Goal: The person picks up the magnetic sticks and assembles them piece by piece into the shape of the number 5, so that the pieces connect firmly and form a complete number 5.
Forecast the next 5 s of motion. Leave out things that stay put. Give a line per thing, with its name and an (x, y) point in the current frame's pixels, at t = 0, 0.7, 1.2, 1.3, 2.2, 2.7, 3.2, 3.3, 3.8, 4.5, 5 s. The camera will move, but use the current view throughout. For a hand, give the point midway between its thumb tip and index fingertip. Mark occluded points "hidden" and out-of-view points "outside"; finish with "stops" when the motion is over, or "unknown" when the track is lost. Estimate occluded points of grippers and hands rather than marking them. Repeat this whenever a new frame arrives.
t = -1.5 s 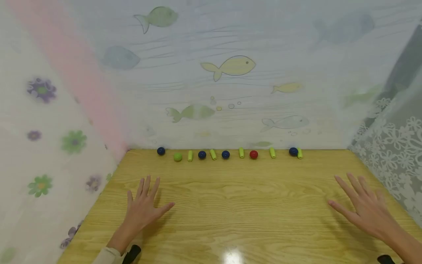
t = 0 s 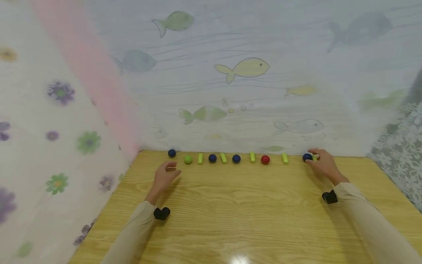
dark blue magnetic ball: (307, 158) (303, 156) (291, 176) (286, 184) (271, 207) stops
lime green magnetic stick: (200, 158) (200, 158) (200, 158) (200, 158) (206, 164) (205, 166) (207, 165) (207, 164) (207, 165) (203, 168) (211, 187)
dark blue magnetic ball: (212, 158) (212, 158) (212, 158) (212, 158) (212, 160) (211, 162) (212, 161) (212, 161) (210, 160) (202, 156) (190, 167)
left hand: (177, 167) (193, 162) (199, 159) (200, 159) (203, 166) (204, 166) (205, 164) (206, 164) (208, 164) (204, 169) (213, 187)
right hand: (304, 156) (299, 155) (286, 177) (282, 185) (266, 207) stops

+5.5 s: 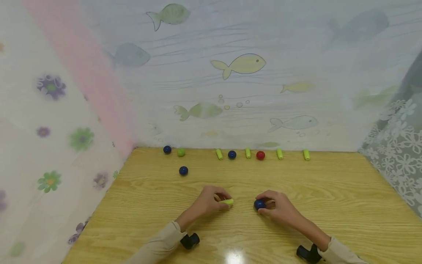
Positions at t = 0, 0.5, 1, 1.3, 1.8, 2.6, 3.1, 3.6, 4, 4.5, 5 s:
lime green magnetic stick: (227, 202) (244, 207) stops
dark blue magnetic ball: (183, 171) (183, 171) (183, 171) (183, 171) (161, 214) (162, 213) (176, 210) (192, 212) (203, 210) (220, 207) (228, 208)
left hand: (229, 203) (246, 208) (242, 207) (219, 204) (174, 212) (165, 214) (178, 210) (193, 210) (204, 209) (219, 207) (226, 207)

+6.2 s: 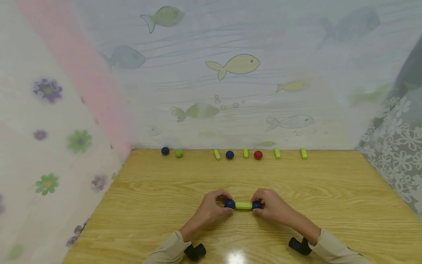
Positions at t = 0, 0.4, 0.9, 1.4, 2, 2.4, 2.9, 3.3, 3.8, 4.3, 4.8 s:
dark blue magnetic ball: (257, 205) (256, 205) (257, 204) (257, 203) (257, 197) (258, 189) (259, 183) (258, 178) stops
lime green magnetic stick: (244, 205) (243, 205) (243, 204) (243, 203) (244, 197) (246, 189) (246, 182) (245, 177) stops
dark blue magnetic ball: (229, 205) (229, 204) (229, 203) (229, 202) (230, 197) (233, 189) (234, 181) (233, 177) stops
lime green magnetic stick: (217, 155) (217, 155) (217, 155) (217, 155) (217, 155) (217, 155) (215, 157) (215, 164) (220, 181) (227, 186) (230, 184)
left hand: (232, 204) (230, 204) (219, 190) (212, 167) (216, 156) (215, 152) (214, 157) (215, 162) (219, 179) (225, 183) (228, 181)
right hand: (249, 207) (247, 206) (247, 206) (247, 204) (251, 198) (252, 191) (252, 183) (252, 178) stops

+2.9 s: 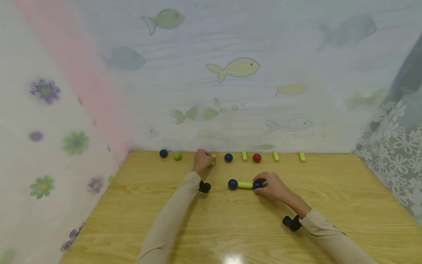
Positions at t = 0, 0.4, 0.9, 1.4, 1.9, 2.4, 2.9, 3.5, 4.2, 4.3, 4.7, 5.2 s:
lime green magnetic stick: (214, 160) (214, 166) (219, 184) (226, 189) (229, 187) stops
left hand: (212, 159) (213, 164) (218, 182) (224, 186) (227, 183) (228, 184) (229, 185) (224, 186) (187, 167) (183, 165) (175, 159) (177, 155)

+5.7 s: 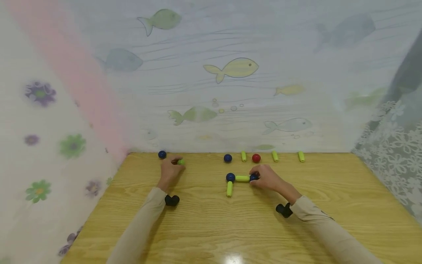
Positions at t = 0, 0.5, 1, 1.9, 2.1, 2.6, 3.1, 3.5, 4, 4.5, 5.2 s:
green magnetic ball: (181, 162) (189, 173) (202, 186) (224, 200) (227, 199) stops
left hand: (182, 162) (190, 172) (203, 185) (225, 199) (228, 199) (232, 195) (231, 195) (225, 196) (200, 187) (174, 173) (197, 164)

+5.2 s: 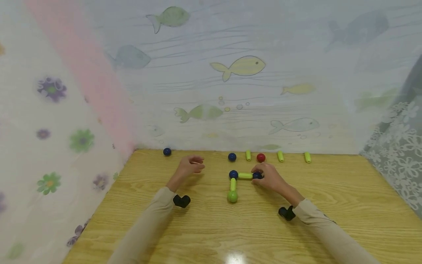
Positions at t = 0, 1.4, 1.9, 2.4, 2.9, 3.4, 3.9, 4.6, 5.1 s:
lime green magnetic stick: (248, 155) (249, 157) (249, 163) (249, 165) (250, 165) (246, 164) (248, 186) (248, 200) (247, 201)
left hand: (202, 162) (248, 155) (248, 161) (251, 164) (246, 165) (242, 165) (245, 187) (244, 200) (245, 202)

